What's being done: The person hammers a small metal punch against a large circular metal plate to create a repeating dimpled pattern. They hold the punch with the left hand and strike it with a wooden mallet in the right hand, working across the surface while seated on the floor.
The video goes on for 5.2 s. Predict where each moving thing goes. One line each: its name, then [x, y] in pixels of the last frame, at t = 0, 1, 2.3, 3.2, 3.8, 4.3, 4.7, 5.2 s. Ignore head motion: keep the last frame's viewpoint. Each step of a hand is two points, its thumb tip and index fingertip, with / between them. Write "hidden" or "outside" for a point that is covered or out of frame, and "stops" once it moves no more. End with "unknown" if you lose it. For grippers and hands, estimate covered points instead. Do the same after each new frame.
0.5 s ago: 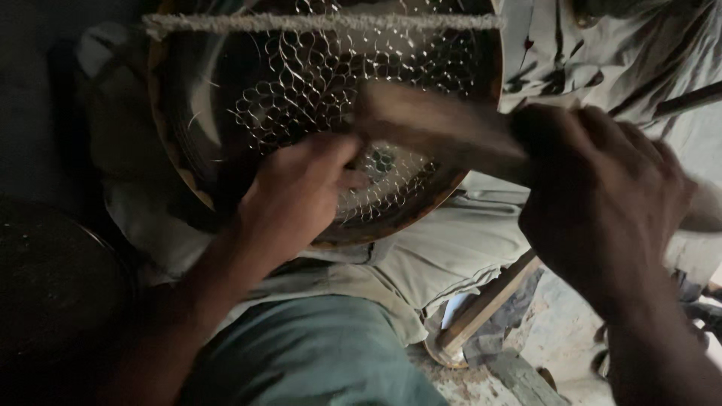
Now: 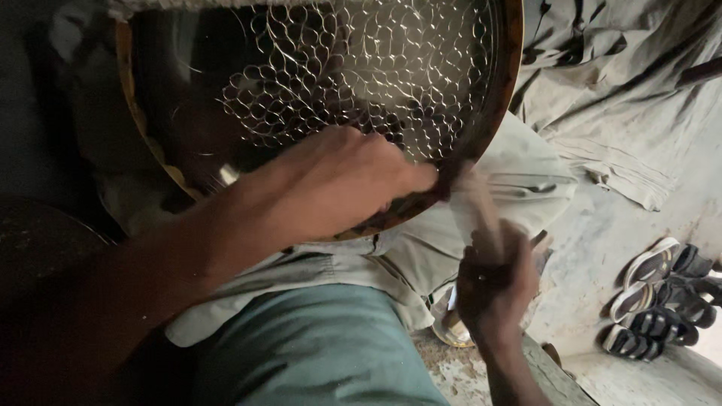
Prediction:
wooden mallet stick: [487, 231] [531, 212] [527, 207] [526, 207] [584, 168] [475, 109] [436, 55] [558, 143]
small metal punch: [302, 163] [157, 210] [137, 212] [197, 195] [299, 165] [311, 160] [320, 156] [388, 140]
left hand: [396, 192]/[400, 191] [212, 215]/[169, 195] [210, 213]/[192, 203] [262, 212]/[217, 175] [336, 167]/[306, 159] [338, 178]/[305, 173] [348, 170]/[321, 159] [381, 143]/[399, 137]
right hand: [477, 251]/[499, 228] [503, 216]/[519, 206] [500, 218]/[520, 205] [500, 220]/[519, 208] [526, 206]/[559, 177] [447, 96]/[417, 37] [551, 127]/[511, 24] [573, 153]/[586, 106]

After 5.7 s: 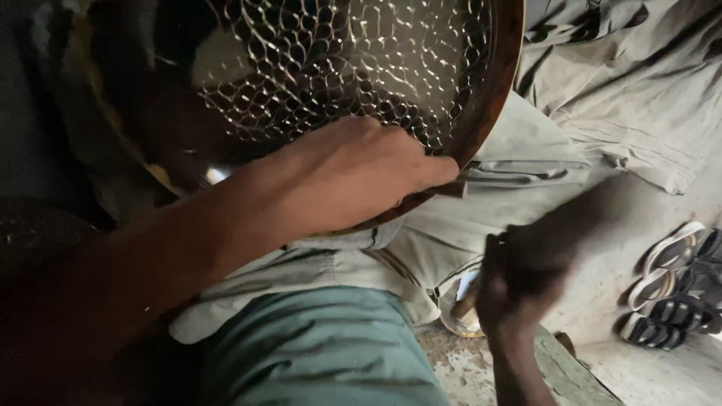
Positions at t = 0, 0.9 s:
wooden mallet stick: [553, 239] [465, 59]
small metal punch: [442, 188] [314, 147]
left hand: [414, 177]/[436, 171] [337, 157]/[316, 153]
right hand: [500, 238]/[523, 231] [552, 122]/[552, 38]

